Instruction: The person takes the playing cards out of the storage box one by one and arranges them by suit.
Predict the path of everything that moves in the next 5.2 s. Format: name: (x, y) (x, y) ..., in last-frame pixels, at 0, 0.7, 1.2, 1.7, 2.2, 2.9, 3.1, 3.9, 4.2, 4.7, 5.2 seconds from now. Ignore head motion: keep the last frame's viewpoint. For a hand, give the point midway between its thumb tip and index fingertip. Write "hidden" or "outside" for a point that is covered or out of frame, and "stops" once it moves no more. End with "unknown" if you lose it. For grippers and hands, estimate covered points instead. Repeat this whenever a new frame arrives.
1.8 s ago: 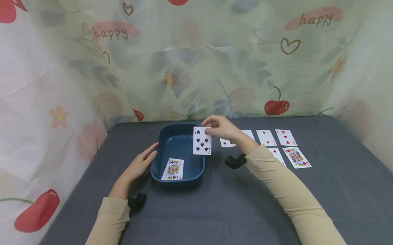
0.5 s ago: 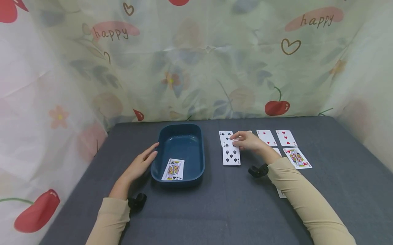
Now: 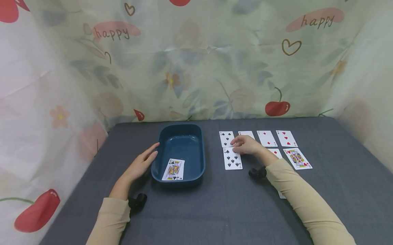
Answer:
king of clubs card: (174, 169) (174, 169) (174, 169) (174, 169) (174, 169) (174, 169) (174, 169) (172, 169) (170, 161) (176, 148) (197, 140)
right hand: (231, 147) (231, 145) (216, 139) (192, 138) (172, 142) (170, 150) (171, 155) (172, 162) (169, 155) (175, 139) (196, 129)

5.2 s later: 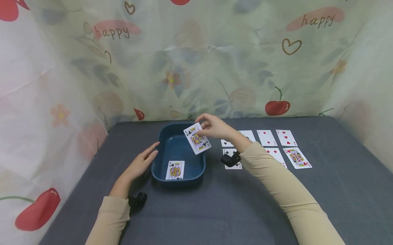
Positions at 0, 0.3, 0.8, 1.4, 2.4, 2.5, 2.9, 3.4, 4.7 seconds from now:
king of clubs card: (197, 139) (212, 141) (239, 144) (254, 154) stops
right hand: (196, 129) (212, 129) (239, 133) (253, 144) (252, 145) (248, 144) (227, 139) (196, 138) (171, 155)

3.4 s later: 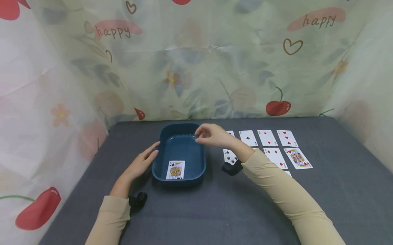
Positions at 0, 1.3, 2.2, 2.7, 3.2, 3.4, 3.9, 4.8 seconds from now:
king of spades card: (176, 170) (176, 170) (173, 168) (172, 156) (187, 146) (196, 146) (221, 152) (239, 184)
right hand: (196, 138) (172, 155) (171, 161) (171, 144) (187, 134) (197, 134) (222, 139) (233, 168)

